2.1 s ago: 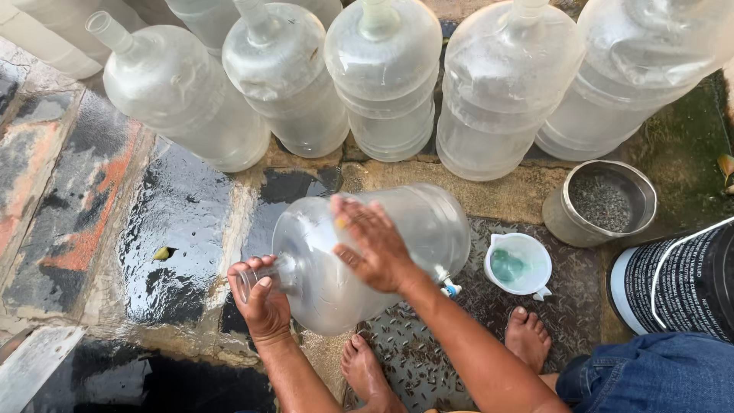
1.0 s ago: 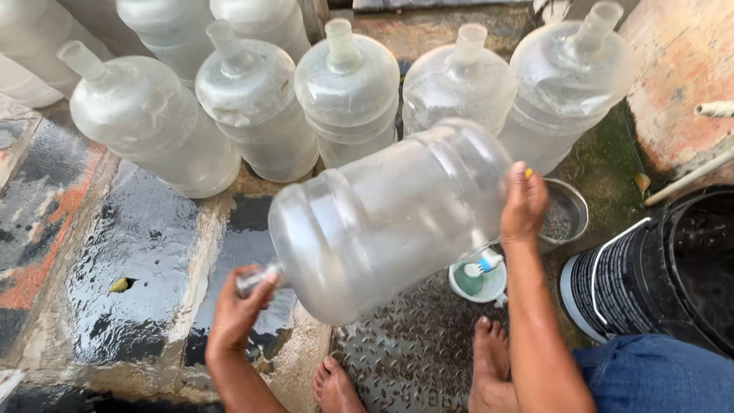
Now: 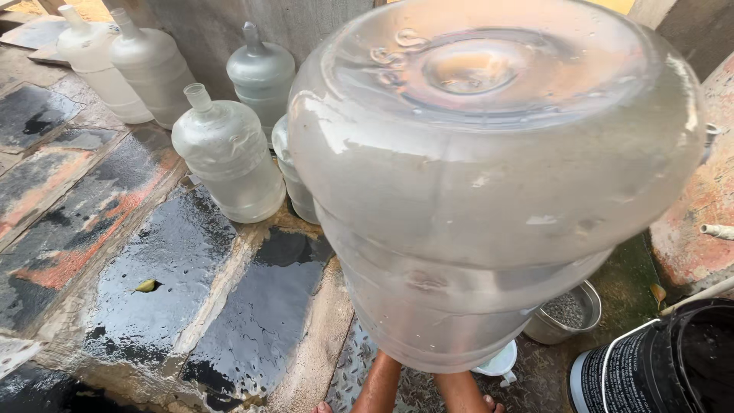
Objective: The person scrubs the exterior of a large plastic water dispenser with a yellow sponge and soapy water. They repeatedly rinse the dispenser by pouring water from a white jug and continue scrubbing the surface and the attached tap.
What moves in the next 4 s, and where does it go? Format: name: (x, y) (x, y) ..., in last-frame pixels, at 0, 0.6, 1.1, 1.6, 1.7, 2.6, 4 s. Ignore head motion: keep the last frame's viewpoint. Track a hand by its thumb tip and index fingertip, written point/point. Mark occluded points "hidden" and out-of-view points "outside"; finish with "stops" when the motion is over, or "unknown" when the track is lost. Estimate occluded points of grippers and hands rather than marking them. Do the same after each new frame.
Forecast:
clear plastic water dispenser with tap: (476, 195) (373, 199) (374, 286) (419, 300) (427, 299) (424, 287) (418, 283)
small yellow sponge: hidden hidden hidden (623, 245) (608, 206) hidden hidden
white plastic jug: (498, 360) (498, 360) (493, 349) (536, 254) (533, 234) (693, 292) (558, 319)
left hand: (438, 290)/(431, 275) (291, 274)/(275, 265) (334, 252)/(352, 237) (460, 271)/(447, 236) (472, 262)/(458, 229) (469, 258)/(458, 232) (444, 256)/(425, 231)
right hand: (423, 287)/(410, 290) (510, 350)/(523, 357) (506, 347)/(518, 337) (573, 245)/(585, 225) (562, 212)/(574, 194) outside (582, 350)/(588, 329)

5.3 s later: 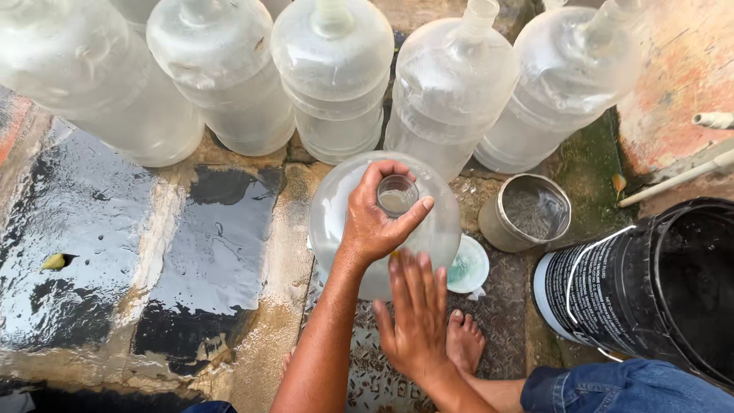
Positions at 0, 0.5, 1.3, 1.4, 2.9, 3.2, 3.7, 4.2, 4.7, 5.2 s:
clear plastic water dispenser with tap: (384, 224) (390, 227) (326, 254) (317, 261) (441, 32) (434, 6) (379, 53) (388, 57) (396, 68) (296, 58)
small yellow sponge: (396, 252) (403, 253) hidden hidden (581, 110) hidden hidden hidden hidden (448, 152)
left hand: (428, 201)/(401, 172) (440, 192)/(408, 172) (230, 241)/(201, 231) (217, 246)/(184, 229) (395, 211)/(376, 174) (407, 189)/(387, 153) (392, 200)/(375, 167) (389, 200)/(374, 169) (369, 188)/(374, 167) (363, 187)/(354, 164)
right hand: (375, 295)/(396, 250) (386, 288)/(414, 246) (408, 211)/(398, 216) (400, 209)/(388, 220) (621, 112)/(600, 114) (374, 192)/(361, 186) (373, 183)/(354, 174) (379, 182)/(355, 172) (389, 181)/(363, 168) (462, 172)/(448, 144)

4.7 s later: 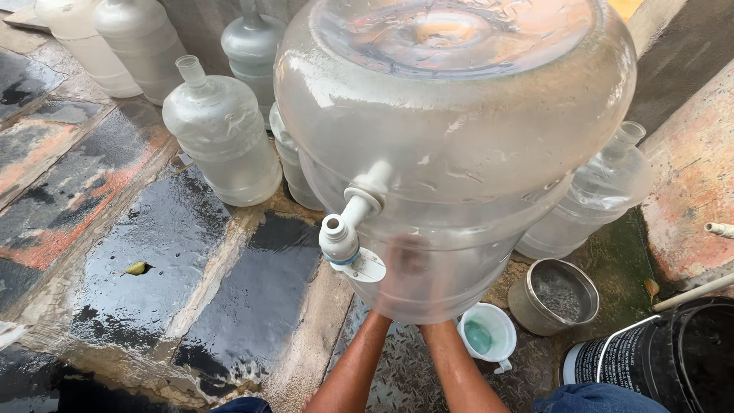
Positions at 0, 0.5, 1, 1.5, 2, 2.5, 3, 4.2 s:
clear plastic water dispenser with tap: (447, 155) (373, 139) (410, 138) (347, 128) (318, 127) (414, 178) (405, 258) (375, 283)
small yellow sponge: hidden (484, 218) (454, 234) (449, 241) (425, 254) (466, 206) hidden (461, 267)
left hand: (412, 245)/(418, 230) (408, 243)/(402, 224) (408, 257)/(403, 251) (411, 254)/(404, 241) (403, 250)/(392, 230) (358, 261)/(342, 233) (324, 273)/(308, 249) (258, 270)/(237, 267)
right hand: (431, 239)/(410, 227) (495, 234)/(485, 213) (424, 261)/(471, 217) (432, 270)/(472, 217) (421, 274)/(454, 212) (519, 210)/(461, 200) (500, 214)/(503, 208) (473, 248)/(478, 243)

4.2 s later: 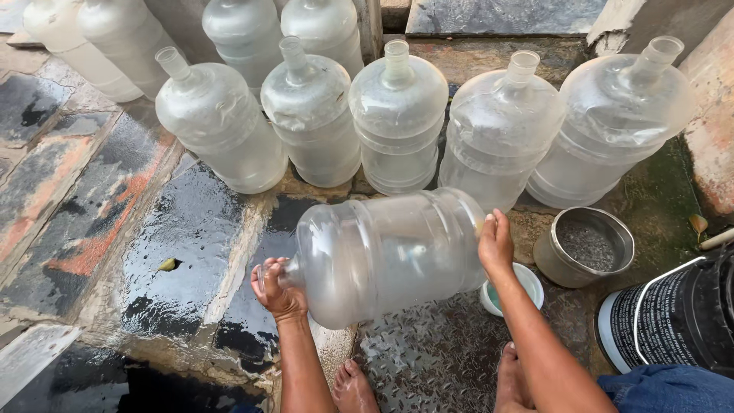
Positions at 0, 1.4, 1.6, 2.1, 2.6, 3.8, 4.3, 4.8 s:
small yellow sponge: (479, 227) (380, 262) (371, 257) (350, 243) (380, 226) (326, 231) (360, 229) (440, 241)
left hand: (272, 256)/(252, 255) (296, 266)/(259, 269) (417, 245)/(403, 220) (379, 246)/(350, 234) (415, 227)/(378, 202) (354, 234)/(322, 220) (399, 233)/(362, 208) (469, 258)/(442, 224)
right hand: (490, 207)/(496, 200) (379, 286)/(381, 248) (426, 235)/(431, 209) (454, 239)/(470, 233) (442, 270)/(472, 252) (442, 229)/(471, 217) (455, 254)/(481, 239) (450, 265)/(467, 240)

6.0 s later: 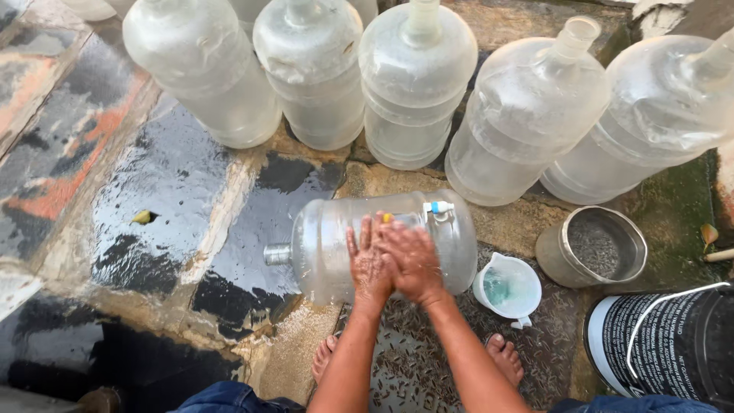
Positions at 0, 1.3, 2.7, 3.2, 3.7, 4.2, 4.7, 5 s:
small yellow sponge: (388, 218) (434, 240) (421, 215) (422, 220) (422, 225) (422, 225) (431, 207) (443, 204)
left hand: (398, 235)/(378, 206) (425, 226)/(420, 198) (417, 226)/(418, 206) (413, 221)/(417, 206) (415, 218)/(420, 207) (418, 214)/(423, 203) (420, 211)/(426, 197) (422, 211)/(426, 196)
right hand: (381, 257)/(378, 239) (432, 244)/(436, 233) (425, 222)/(428, 214) (419, 237)/(417, 229) (419, 234)/(421, 227) (418, 230)/(419, 223) (427, 225)/(428, 219) (436, 220)/(436, 212)

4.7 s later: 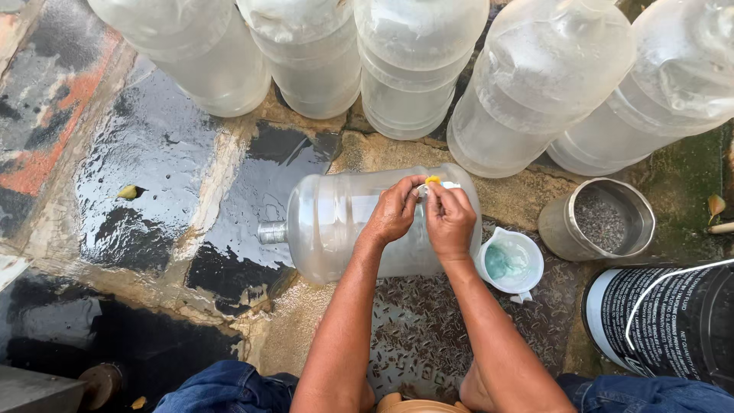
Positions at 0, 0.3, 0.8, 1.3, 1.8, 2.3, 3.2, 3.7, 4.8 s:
small yellow sponge: (432, 180) (445, 177) (428, 183) (432, 185) (449, 182) (454, 191) (454, 187) (454, 186) (469, 187)
right hand: (428, 199)/(429, 193) (438, 194)/(437, 185) (432, 190)/(435, 186) (435, 189)/(435, 183) (448, 179)/(449, 175) (458, 185)/(463, 177) (442, 199)/(449, 178) (448, 188)/(450, 183) (469, 197)/(476, 191)

